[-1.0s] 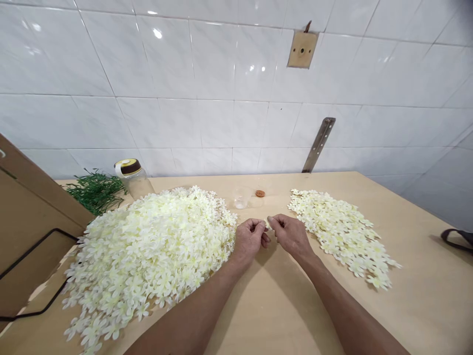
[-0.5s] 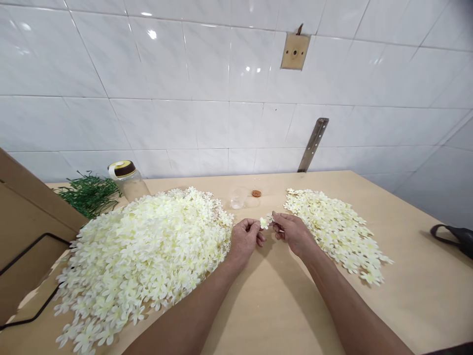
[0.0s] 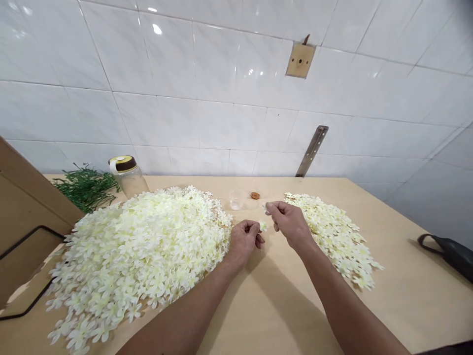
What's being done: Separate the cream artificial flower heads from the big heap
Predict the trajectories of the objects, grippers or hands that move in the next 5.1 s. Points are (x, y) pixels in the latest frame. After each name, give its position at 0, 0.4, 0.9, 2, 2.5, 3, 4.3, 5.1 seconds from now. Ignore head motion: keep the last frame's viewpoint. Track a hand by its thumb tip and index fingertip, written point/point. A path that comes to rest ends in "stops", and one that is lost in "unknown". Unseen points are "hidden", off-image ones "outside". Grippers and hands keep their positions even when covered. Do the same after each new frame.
right hand: (265, 206)/(263, 211) (261, 216)/(261, 214) (262, 224)/(262, 228) (265, 220)/(266, 232) (261, 223)/(263, 226) (266, 222)/(265, 229) (267, 224)/(267, 226) (268, 221)/(268, 229)

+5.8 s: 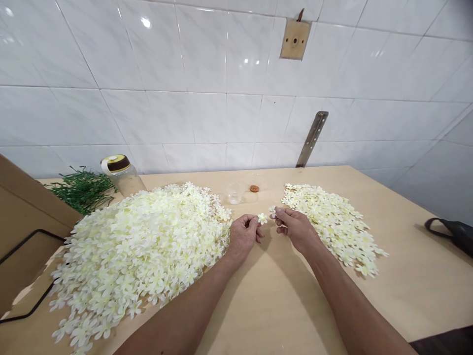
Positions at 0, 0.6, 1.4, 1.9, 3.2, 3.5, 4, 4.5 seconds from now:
right hand: (274, 209)/(274, 218) (279, 207)/(280, 211) (258, 204)/(258, 206) (258, 214)/(259, 216) (263, 212)/(262, 221) (264, 210)/(265, 220) (270, 207)/(271, 217) (246, 202)/(242, 192)

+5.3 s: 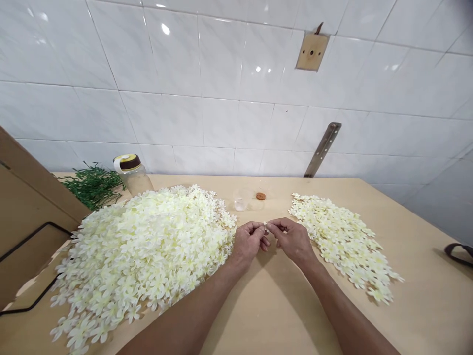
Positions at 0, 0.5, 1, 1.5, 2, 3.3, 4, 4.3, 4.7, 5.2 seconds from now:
right hand: (269, 223)/(268, 228) (272, 222)/(271, 232) (271, 222)/(273, 236) (276, 204)/(275, 211) (264, 210)/(262, 209) (269, 226)/(270, 227) (268, 227)/(266, 228) (268, 226)/(267, 229) (271, 224)/(269, 229) (268, 226)/(269, 233)

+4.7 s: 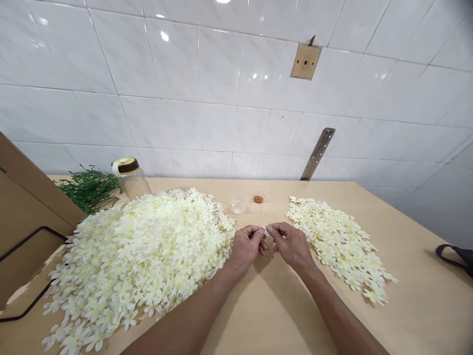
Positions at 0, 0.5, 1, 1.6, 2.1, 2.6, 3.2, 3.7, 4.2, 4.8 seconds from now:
right hand: (268, 226)/(267, 232) (266, 228)/(266, 236) (267, 227)/(267, 238) (266, 230)/(265, 233) (269, 227)/(268, 236) (267, 234)/(271, 241) (267, 236)/(268, 238) (273, 228)/(277, 240) (279, 226)/(280, 237) (268, 231)/(272, 244)

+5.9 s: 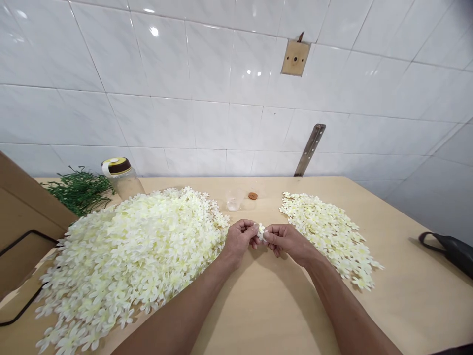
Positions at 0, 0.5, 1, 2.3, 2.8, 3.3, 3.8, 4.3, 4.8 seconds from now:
left hand: (262, 226)/(258, 229) (259, 224)/(256, 229) (255, 220)/(255, 226) (259, 223)/(258, 229) (254, 220)/(253, 228) (251, 224)/(251, 230) (255, 219)/(253, 226) stops
right hand: (265, 233)/(266, 245) (256, 205)/(259, 208) (257, 218)/(260, 229) (261, 227)/(268, 239) (269, 218)/(271, 229) (207, 211)/(212, 216) (256, 222)/(261, 233) (255, 223)/(262, 235) (262, 220)/(268, 235)

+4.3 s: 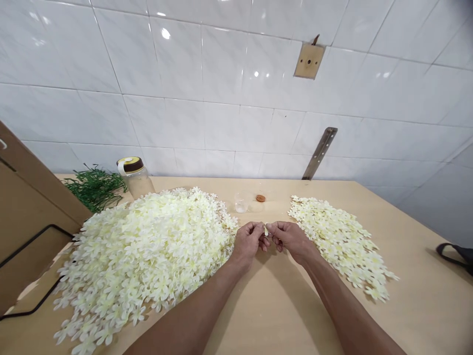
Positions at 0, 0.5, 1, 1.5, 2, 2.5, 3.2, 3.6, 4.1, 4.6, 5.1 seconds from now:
cream flower head: hidden (272, 231) (267, 222) hidden hidden hidden hidden hidden hidden hidden hidden
left hand: (266, 222)/(265, 232) (265, 222)/(264, 232) (265, 222)/(264, 232) (263, 222)/(262, 229) (267, 224)/(267, 233) (263, 222)/(261, 232) (263, 222)/(262, 231) (265, 222)/(263, 231) (268, 225)/(266, 234) (273, 230)/(269, 233) (266, 225)/(265, 232)
right hand: (265, 226)/(272, 239) (273, 224)/(278, 238) (267, 214)/(270, 229) (262, 223)/(267, 233) (265, 229)/(273, 240) (275, 222)/(278, 237) (261, 209)/(264, 211) (265, 229)/(268, 237) (268, 228)/(276, 241) (272, 230)/(278, 242) (274, 226)/(278, 234)

